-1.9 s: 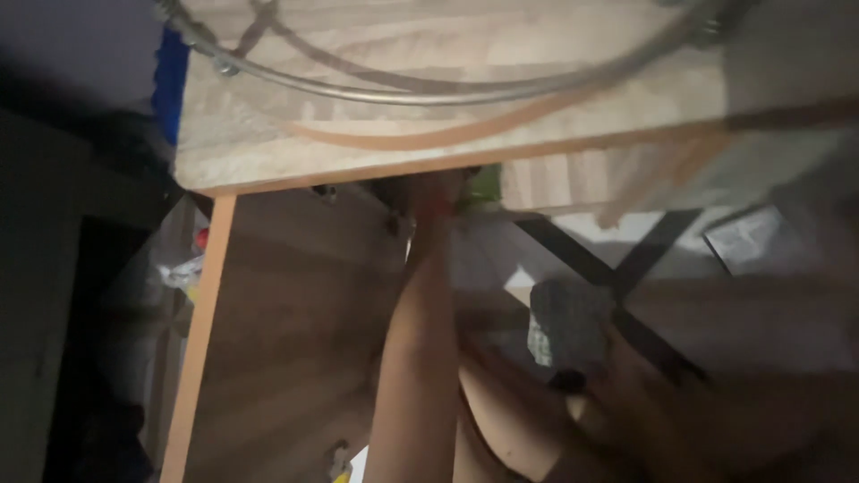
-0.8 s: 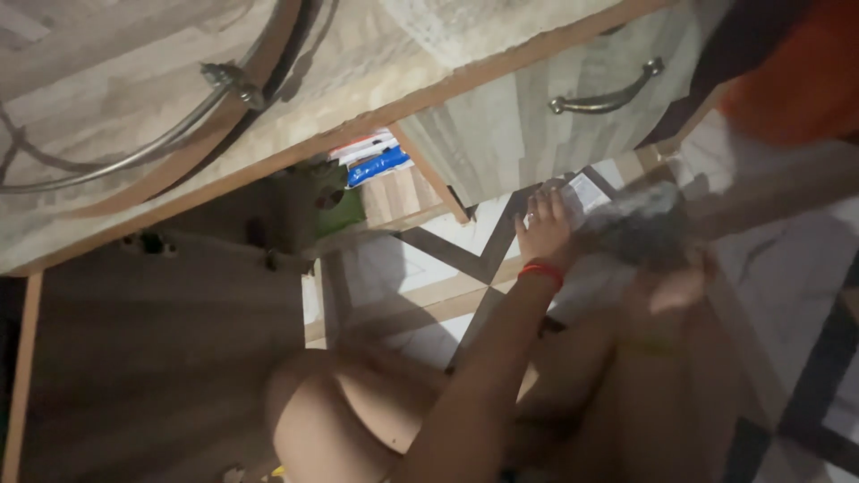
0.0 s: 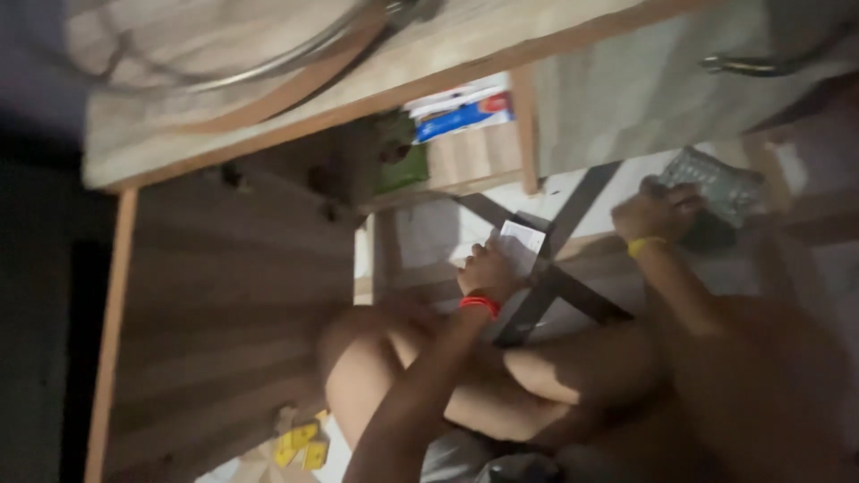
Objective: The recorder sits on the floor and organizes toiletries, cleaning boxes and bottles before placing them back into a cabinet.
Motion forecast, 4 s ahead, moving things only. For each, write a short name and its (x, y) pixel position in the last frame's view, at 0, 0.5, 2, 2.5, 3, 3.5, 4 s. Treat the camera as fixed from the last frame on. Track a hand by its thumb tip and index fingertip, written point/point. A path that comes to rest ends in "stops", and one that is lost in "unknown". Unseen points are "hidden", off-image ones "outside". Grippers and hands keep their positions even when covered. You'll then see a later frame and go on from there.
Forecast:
grey-green patterned cloth: (711, 192) (569, 239) (508, 282) (440, 282) (435, 236) (425, 280) (457, 330)
white and blue Dove soap box: (519, 246) (520, 269) (494, 259) (437, 264) (446, 272) (439, 271) (428, 268)
left hand: (532, 270)/(489, 243) (468, 248)/(472, 238) (464, 247)/(471, 242) (414, 241)/(442, 235) (419, 247)/(454, 248) (412, 249)/(434, 228) (387, 249)/(402, 226)
right hand: (618, 207)/(653, 175) (582, 234)/(589, 222) (486, 277)/(520, 243) (431, 294)/(441, 265) (423, 250)/(436, 205) (411, 315)/(411, 269) (464, 309)/(468, 304)

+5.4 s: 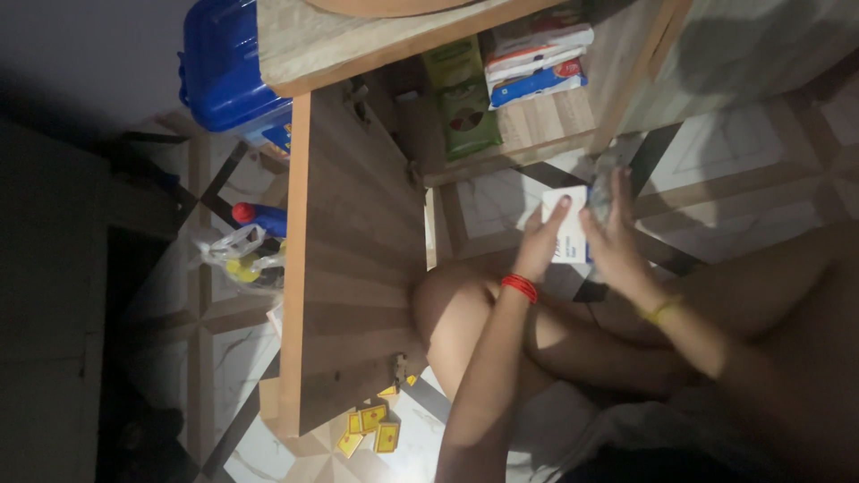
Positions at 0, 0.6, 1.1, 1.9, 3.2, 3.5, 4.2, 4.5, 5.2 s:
grey-green patterned cloth: (604, 192) (584, 251) (577, 253) (601, 256) (591, 185) (609, 200) (591, 178) (608, 175) (631, 221)
white and blue Dove soap box: (566, 224) (544, 214) (543, 211) (553, 206) (566, 232) (571, 220) (573, 231) (584, 219) (558, 212)
left hand: (563, 200)/(569, 201) (533, 194)/(546, 206) (536, 191)/(544, 195) (509, 189)/(542, 172) (544, 198)/(568, 185) (555, 192)/(562, 172) (565, 202)/(573, 182) (602, 231)/(579, 182) (527, 193)/(552, 186)
right hand: (582, 212)/(616, 167) (581, 259)/(586, 211) (586, 249)/(592, 213) (618, 230)/(601, 226) (589, 188)/(596, 164) (617, 198)/(614, 171) (582, 198)/(606, 164) (608, 186)/(615, 164) (632, 222)/(641, 197)

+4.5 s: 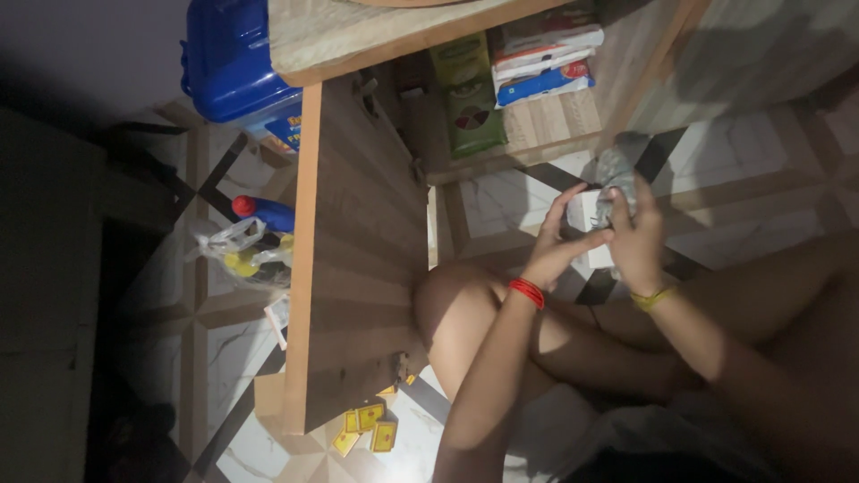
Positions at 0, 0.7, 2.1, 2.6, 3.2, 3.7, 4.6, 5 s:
grey-green patterned cloth: (616, 181) (637, 229) (604, 226) (620, 221) (639, 280) (643, 248) (713, 262) (691, 244)
white and blue Dove soap box: (591, 225) (564, 218) (604, 257) (626, 267) (615, 252) (674, 244) (687, 264) (689, 274)
left hand: (608, 238)/(586, 187) (533, 198)/(558, 191) (613, 271)/(612, 239) (617, 279)/(623, 233) (625, 253)/(620, 210) (670, 283)/(657, 230) (696, 247)/(646, 227) (700, 260)/(652, 254)
right hand: (615, 192)/(623, 170) (638, 230)/(648, 204) (600, 202)/(610, 195) (629, 186)/(622, 201) (648, 249)/(615, 253) (687, 248)/(641, 235) (738, 232)/(683, 235) (710, 237)/(664, 234)

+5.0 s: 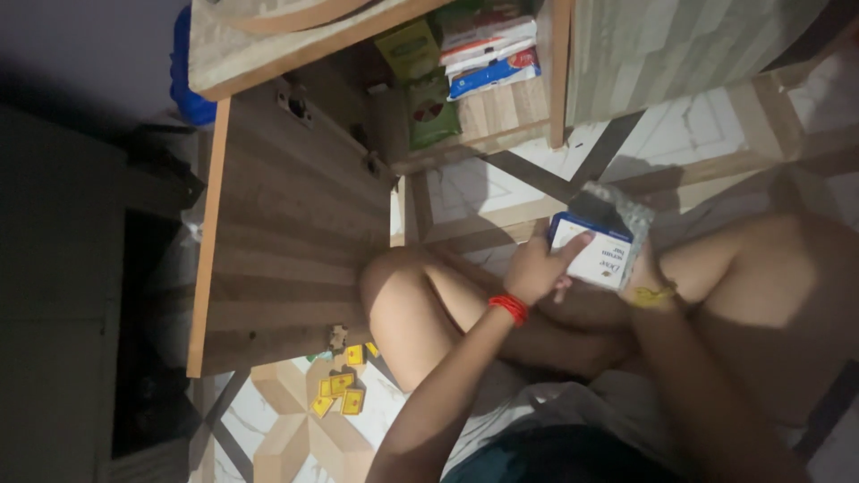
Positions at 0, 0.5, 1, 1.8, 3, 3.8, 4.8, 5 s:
grey-green patterned cloth: (620, 221) (630, 257) (617, 257) (617, 248) (610, 229) (590, 217) (588, 247) (582, 245)
white and blue Dove soap box: (592, 251) (605, 253) (606, 211) (574, 208) (595, 250) (536, 231) (499, 151) (505, 128)
left hand: (593, 236)/(565, 234) (608, 242)/(571, 214) (602, 197)/(570, 189) (582, 205)/(555, 189) (594, 252)/(592, 237) (585, 235)/(580, 231) (504, 145)/(475, 168) (519, 131)/(483, 135)
right hand: (636, 213)/(595, 214) (644, 224)/(594, 232) (640, 226)/(612, 217) (635, 216)/(605, 209) (636, 215)/(600, 213) (588, 243)/(582, 224) (616, 234)/(590, 229) (615, 237)/(592, 232)

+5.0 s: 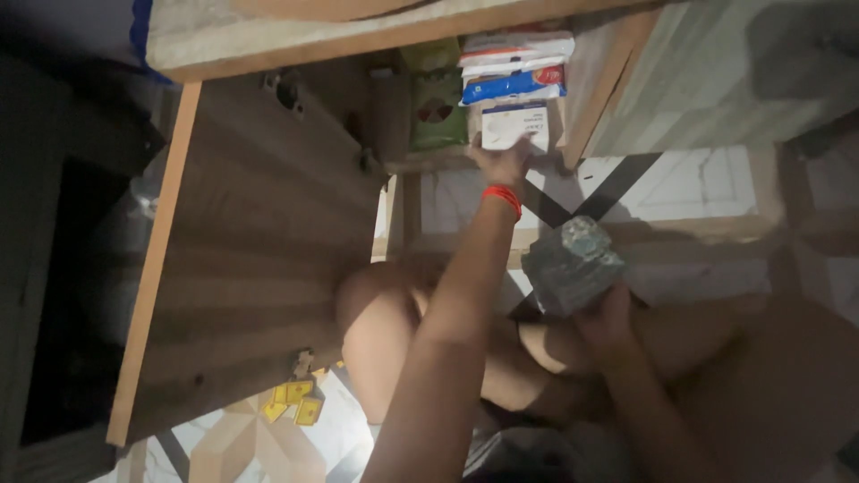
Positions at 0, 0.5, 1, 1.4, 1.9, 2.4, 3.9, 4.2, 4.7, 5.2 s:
grey-green patterned cloth: (573, 266) (572, 266) (578, 264) (585, 267) (589, 264) (573, 265) (574, 279) (606, 300) (512, 315) (346, 477)
white and blue Dove soap box: (515, 127) (533, 117) (531, 118) (531, 118) (538, 123) (441, 127) (388, 107) (388, 107) hidden hidden
left hand: (529, 133)/(490, 129) (543, 148)/(494, 125) (563, 195)/(509, 137) (517, 150)/(490, 134) (524, 137)/(522, 144) (449, 149)/(446, 164) (505, 216)/(489, 194) (587, 320)/(574, 273) (473, 404)/(458, 388) outside/(180, 474)
right hand: (608, 264)/(586, 254) (608, 264)/(584, 252) (619, 262)/(585, 248) (647, 262)/(594, 243) (642, 254)/(599, 237) (646, 251)/(583, 235) (611, 270)/(584, 265) (614, 278)/(590, 283) (532, 302)/(502, 293) (355, 445)/(348, 456)

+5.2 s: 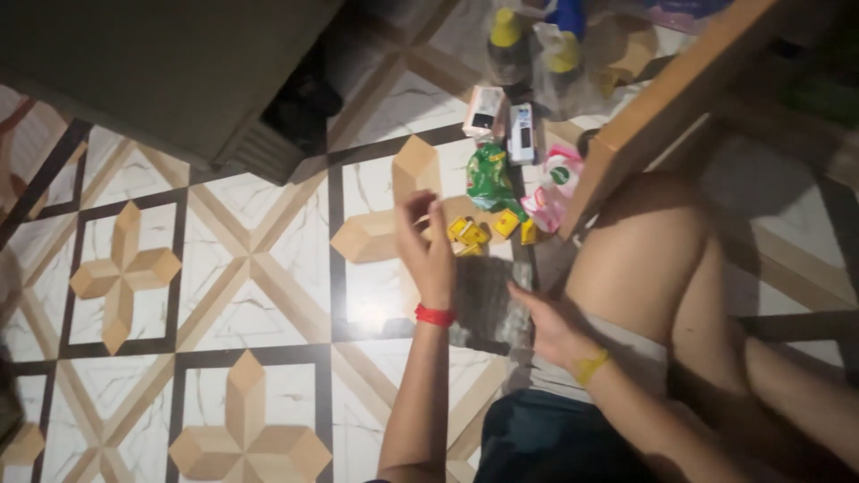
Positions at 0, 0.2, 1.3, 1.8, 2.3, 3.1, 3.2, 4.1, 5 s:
grey-green patterned cloth: (494, 302) (513, 311) (509, 305) (508, 304) (501, 303) (505, 307) (505, 307) (520, 292) (517, 280)
green plastic packet: (490, 177) (490, 177) (490, 177) (470, 172) (468, 171) (450, 146) stops
small teal box: hidden hidden hidden hidden (443, 191) (414, 217) (421, 215) (416, 203) (416, 203)
white and peach soap box: (483, 111) (483, 111) (483, 111) (483, 111) (483, 111) (483, 111) (483, 111) (471, 106) (448, 111)
left hand: (437, 205)/(433, 197) (479, 200)/(473, 190) (473, 201)/(466, 200) (479, 204)/(457, 199) (458, 189)/(434, 179) (428, 209)/(403, 208) (431, 218)/(409, 216) (499, 118)/(451, 98) (469, 119)/(442, 104)
right hand: (519, 286)/(506, 289) (523, 299)/(509, 293) (517, 289)/(499, 287) (516, 291)/(498, 299) (518, 289)/(501, 286) (523, 293)/(503, 289) (523, 294)/(503, 291) (535, 282)/(522, 276) (531, 276)/(516, 277)

